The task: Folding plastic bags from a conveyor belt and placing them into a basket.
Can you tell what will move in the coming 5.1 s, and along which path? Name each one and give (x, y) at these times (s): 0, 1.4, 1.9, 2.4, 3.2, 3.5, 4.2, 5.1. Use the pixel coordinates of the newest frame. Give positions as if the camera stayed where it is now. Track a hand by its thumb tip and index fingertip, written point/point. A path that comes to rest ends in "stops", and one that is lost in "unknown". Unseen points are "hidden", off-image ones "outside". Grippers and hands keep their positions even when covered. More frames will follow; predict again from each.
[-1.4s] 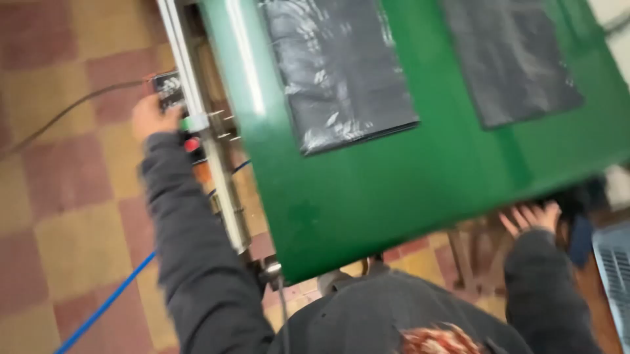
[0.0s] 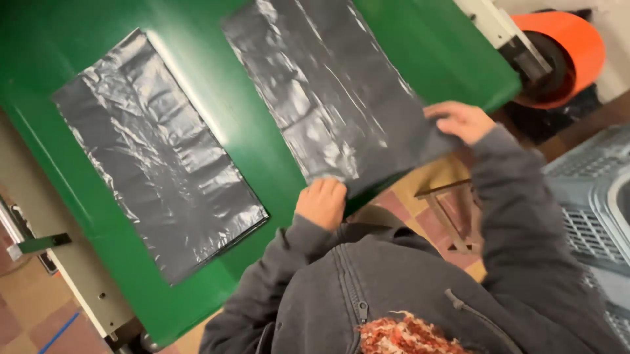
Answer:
dark gray plastic bag: (340, 93) (288, 86) (301, 103) (295, 132) (322, 114) (338, 150) (352, 118) (352, 118)
dark gray plastic bag: (160, 155) (160, 155) (160, 155) (160, 155) (160, 155) (160, 155) (186, 195) (240, 174)
left hand: (336, 193)/(336, 188) (312, 91)/(299, 67) (232, 98)/(276, 87) (242, 160)/(227, 143) (302, 175)/(297, 170) (328, 166)/(331, 170) (289, 203)/(257, 191) (217, 300)/(216, 290)
right hand: (440, 126)/(429, 114) (310, 29)/(309, 2) (322, 66)/(315, 58) (357, 128)/(345, 124) (316, 184)/(302, 144) (357, 190)/(346, 177) (346, 188)/(345, 176) (314, 222)/(310, 218)

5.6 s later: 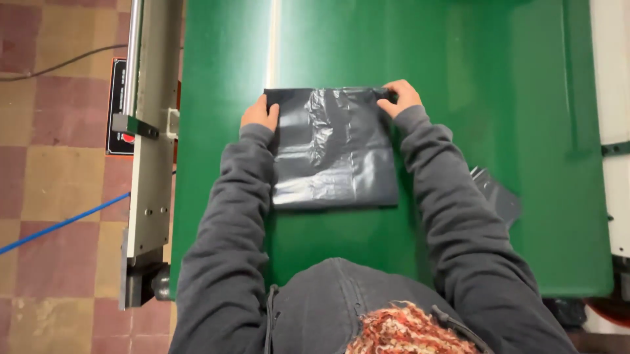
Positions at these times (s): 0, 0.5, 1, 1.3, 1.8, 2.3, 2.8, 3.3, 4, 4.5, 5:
dark gray plastic bag: (497, 197) (497, 197) (497, 197) (497, 197) (497, 197) (497, 197) (511, 187) outside hidden hidden hidden
dark gray plastic bag: (333, 148) (331, 148) (335, 173) (334, 173) (367, 169) (418, 177) (458, 159) outside hidden hidden hidden
dark gray plastic bag: hidden hidden hidden hidden hidden hidden hidden hidden (491, 112) (477, 139) (486, 190)
left hand: (277, 104)/(266, 96) (301, 125)/(318, 126) (269, 174)/(266, 157) (292, 230)/(289, 214) (341, 152)/(329, 169) (431, 182)/(420, 172) (497, 173)/(504, 161) (398, 249)/(397, 254) (455, 270)/(455, 247) (445, 250)/(447, 220) (448, 285)/(456, 273)
right hand: (380, 101)/(386, 88) (363, 101)/(363, 91) (387, 201)/(382, 198) (380, 221)/(375, 205) (383, 206)/(377, 205) (451, 198)/(492, 186) (526, 186)/(604, 165) outside (535, 190)/(559, 183) (516, 194)/(542, 195) (559, 242)/(544, 228)

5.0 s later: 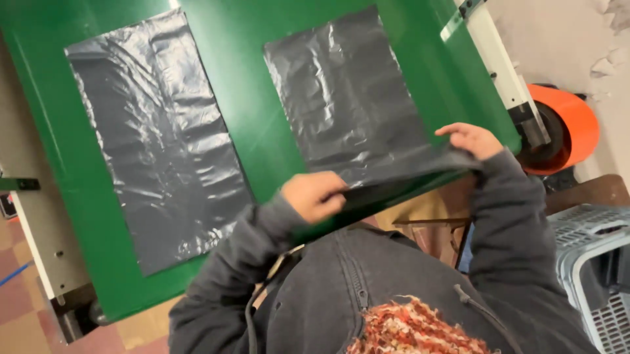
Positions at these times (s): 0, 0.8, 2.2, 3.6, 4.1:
dark gray plastic bag: (354, 113) (340, 99) (374, 126) (397, 108) (397, 108)
dark gray plastic bag: (157, 143) (157, 143) (157, 143) (219, 157) (249, 136)
left hand: (341, 202)/(345, 189) (302, 68)/(284, 52) (345, 113)/(345, 125) (258, 232)/(255, 224) (176, 126)/(174, 123)
right hand: (451, 139)/(440, 134) (358, 54)/(362, 35) (393, 143)/(384, 135) (286, 223)/(271, 219) (275, 91)/(275, 83)

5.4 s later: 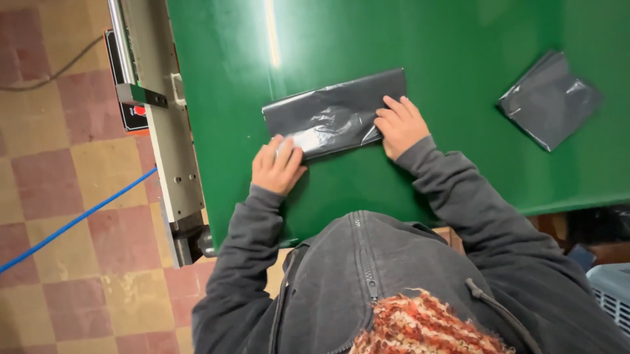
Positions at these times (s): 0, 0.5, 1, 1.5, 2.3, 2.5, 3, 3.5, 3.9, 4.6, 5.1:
dark gray plastic bag: (549, 100) (549, 100) (549, 100) (587, 123) outside outside outside outside hidden hidden hidden
dark gray plastic bag: (337, 115) (355, 125) (400, 133) (522, 89) outside outside outside outside hidden hidden hidden
dark gray plastic bag: hidden hidden hidden hidden hidden hidden hidden hidden outside outside (573, 46)
left hand: (300, 166)/(289, 143) (314, 98)/(331, 127) (384, 128)/(376, 121) (514, 63)/(495, 58) outside outside (583, 196)/(604, 182) (540, 181)/(547, 167) (509, 192)/(503, 173) (485, 226)/(496, 188) (495, 206)/(496, 157)
right hand: (389, 133)/(378, 120) (373, 152)/(368, 148) (411, 142)/(425, 128) (554, 100)/(593, 78) outside outside outside outside outside (579, 115)/(614, 109) (556, 133)/(582, 135)

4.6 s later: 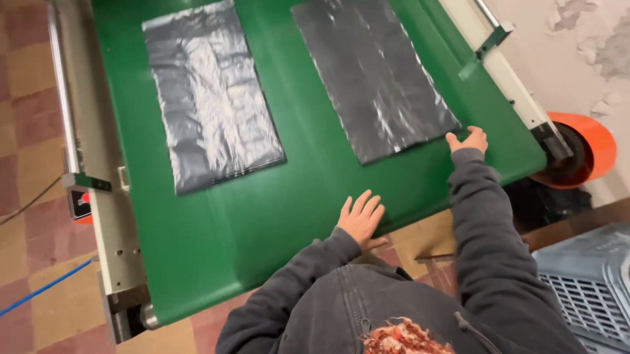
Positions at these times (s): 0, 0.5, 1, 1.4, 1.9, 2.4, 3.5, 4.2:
dark gray plastic bag: (374, 74) (364, 94) (372, 110) (345, 128) (337, 106) (329, 103) (367, 153) (370, 133)
dark gray plastic bag: (212, 96) (212, 96) (212, 96) (212, 96) (212, 96) (212, 96) (212, 96) (136, 178)
left hand: (384, 242)/(381, 206) (391, 222)/(379, 180) (364, 202)/(363, 198) (301, 148)/(297, 141) (284, 89)/(274, 91) (260, 118)/(298, 113) (344, 153)/(333, 153) (246, 189)/(240, 182)
right hand: (448, 135)/(471, 126) (436, 152)/(459, 149) (446, 145)/(461, 123) (431, 90)/(407, 112) (349, 75)/(353, 52) (378, 119)/(371, 114) (387, 165)/(382, 161) (257, 197)/(239, 170)

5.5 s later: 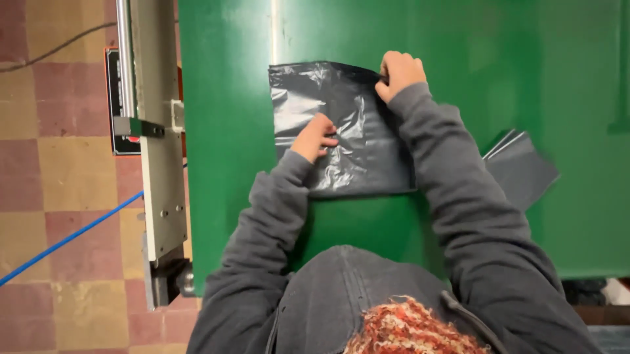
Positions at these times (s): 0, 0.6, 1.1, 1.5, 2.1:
dark gray plastic bag: (342, 130) (347, 189) (364, 176) (372, 185) (491, 152)
left hand: (324, 118)/(323, 116) (298, 210)/(281, 183) (329, 151)/(334, 180) (359, 183)/(351, 175) (487, 131)/(467, 121)
right hand: (384, 86)/(387, 76) (390, 214)/(384, 211) (360, 204)/(361, 205) (383, 196)/(386, 187) (512, 159)/(556, 151)

